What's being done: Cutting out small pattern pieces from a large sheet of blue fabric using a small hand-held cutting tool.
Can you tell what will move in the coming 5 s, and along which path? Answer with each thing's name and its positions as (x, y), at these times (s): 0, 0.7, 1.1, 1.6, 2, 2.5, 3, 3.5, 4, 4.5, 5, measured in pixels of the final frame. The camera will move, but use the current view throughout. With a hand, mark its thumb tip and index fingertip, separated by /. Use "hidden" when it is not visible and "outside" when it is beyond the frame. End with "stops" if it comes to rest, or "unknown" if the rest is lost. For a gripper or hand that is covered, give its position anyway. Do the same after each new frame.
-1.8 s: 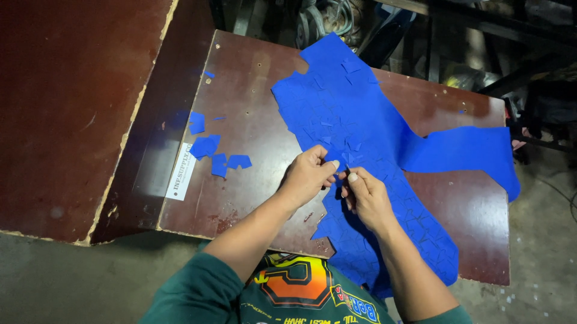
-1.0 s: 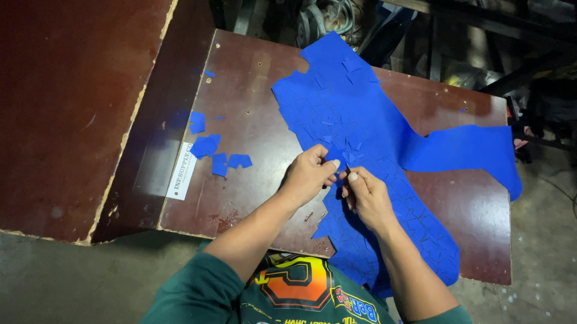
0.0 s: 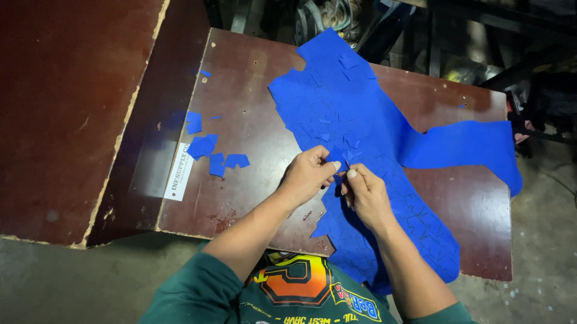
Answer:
small red-handled snips: (349, 172) (351, 172) (363, 181) (366, 171) (366, 177) (344, 175) stops
small blue fabric piece: (338, 160) (339, 161) (339, 162) (345, 172) (344, 165) (338, 158) (338, 160) (339, 161) (339, 161) (340, 157) (336, 154)
left hand: (336, 167)/(336, 167) (334, 169)/(335, 169) (332, 171)/(335, 170) (337, 184)/(342, 183) (332, 169)/(336, 167) (330, 161)/(332, 164) (329, 162)/(333, 165) (330, 162)/(334, 166) (331, 164)/(335, 167) (330, 163)/(333, 161) (330, 161)/(332, 159)
right hand: (352, 171)/(340, 177) (357, 171)/(347, 176) (368, 166)/(351, 164) (348, 176)/(354, 163) (369, 165)/(358, 160) (342, 174)/(332, 179) (346, 174)/(336, 179) (346, 173)/(336, 178) (345, 173)/(337, 179) (347, 172)/(339, 181) (348, 174)/(336, 177)

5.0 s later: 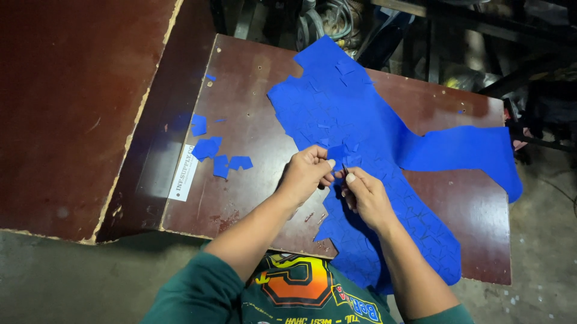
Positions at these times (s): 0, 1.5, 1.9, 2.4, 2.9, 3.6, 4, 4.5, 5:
small blue fabric piece: (338, 157) (341, 164) (340, 164) (340, 164) (342, 166) (342, 170) (338, 172) (335, 168) (336, 166)
left hand: (332, 163)/(334, 161) (337, 164)/(335, 166) (336, 165)/(335, 168) (337, 165)/(335, 169) (338, 168)/(336, 170) (367, 243)/(373, 231) (337, 175)/(326, 153) (328, 166)/(327, 164) (329, 162)/(330, 160)
right hand: (349, 177)/(337, 179) (348, 178)/(338, 181) (347, 177)/(337, 181) (348, 176)/(338, 181) (343, 182)/(342, 181) (342, 183)/(344, 187) (338, 187)/(343, 188) (354, 179)/(341, 179) (350, 178)/(336, 181)

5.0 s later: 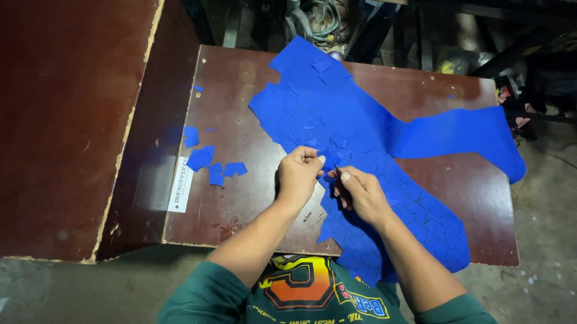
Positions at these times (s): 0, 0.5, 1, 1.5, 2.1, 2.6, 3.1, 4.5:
left hand: (320, 160)/(321, 158) (324, 164)/(326, 160) (321, 167)/(324, 160) (325, 165)/(325, 162) (324, 166)/(326, 167) (327, 166)/(328, 169) (326, 167)/(329, 166) (322, 157)/(324, 154)

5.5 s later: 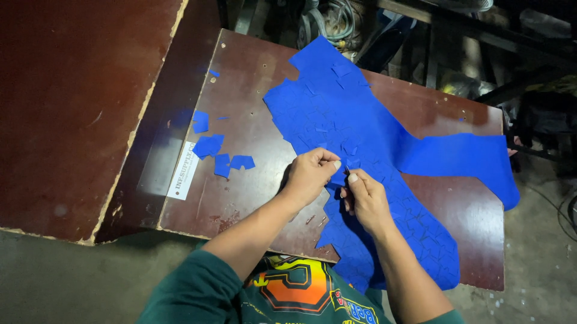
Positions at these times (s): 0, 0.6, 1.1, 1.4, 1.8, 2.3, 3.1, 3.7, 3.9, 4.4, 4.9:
small red-handled snips: (348, 179) (348, 179) (369, 176) (372, 177) (352, 176) (350, 178) (351, 177) (353, 176) (352, 176) (360, 183) (367, 185)
left hand: (337, 163)/(339, 162) (334, 168)/(338, 158) (336, 178)/(345, 171) (340, 179)/(344, 173) (332, 163)/(333, 161) (340, 165)/(338, 165) (341, 167)/(340, 168) (342, 169)/(341, 169) (341, 170)/(341, 170) (337, 170)/(341, 167) (331, 170)/(338, 163)
right hand: (353, 176)/(340, 179) (353, 176)/(341, 180) (353, 179)/(357, 167) (352, 180)/(359, 169) (356, 177)/(345, 168) (353, 175)/(338, 177) (353, 176)/(341, 180) (355, 175)/(343, 183) (354, 176)/(342, 179) (367, 171)/(351, 170) (375, 170)/(371, 154)

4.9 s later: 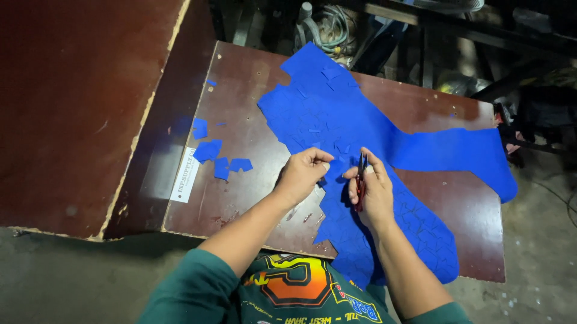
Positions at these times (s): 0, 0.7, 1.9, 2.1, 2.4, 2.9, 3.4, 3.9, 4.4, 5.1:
large blue fabric sheet: (364, 146) (364, 146) (378, 133) (378, 134) (383, 132) (384, 131) (385, 133) (385, 134) (390, 132) (397, 132)
small red-handled snips: (361, 182) (361, 172) (400, 160) (400, 161) (401, 160) (403, 161) (408, 172) (392, 208) (379, 237) (384, 230)
small blue fabric piece: (327, 171) hidden (228, 144) stops
left hand: (324, 168)/(331, 161) (249, 146)/(252, 130) (349, 199)/(333, 181) (354, 196)/(343, 188) (357, 186)/(353, 183) (356, 185)/(352, 190) (356, 188)/(352, 193) (354, 189)/(350, 191) (363, 190)/(356, 191) (370, 187)/(360, 184)
right hand: (368, 166)/(363, 151) (349, 178)/(352, 158) (404, 160)/(405, 151) (403, 160)/(405, 152) (405, 160)/(405, 151) (405, 159)/(405, 154) (408, 168)/(408, 154) (400, 195)/(386, 188) (376, 216)/(362, 216) (384, 205)/(370, 207)

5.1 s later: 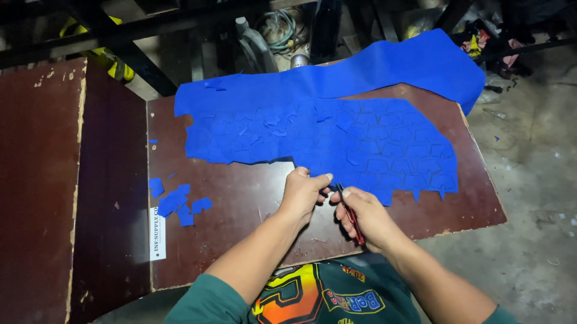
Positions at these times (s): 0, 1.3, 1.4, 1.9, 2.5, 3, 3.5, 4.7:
large blue fabric sheet: (335, 114) (327, 116) stops
small red-handled snips: (352, 217) (339, 201) (339, 201) (339, 200) (338, 199) (337, 198) (338, 196) (337, 193)
left hand: (329, 178)/(322, 177) (327, 182)/(320, 181) (327, 183)/(320, 181) (329, 183)/(321, 182) (329, 184)/(322, 183) (329, 185)/(322, 184) (323, 179)/(322, 187) (325, 184)/(325, 191)

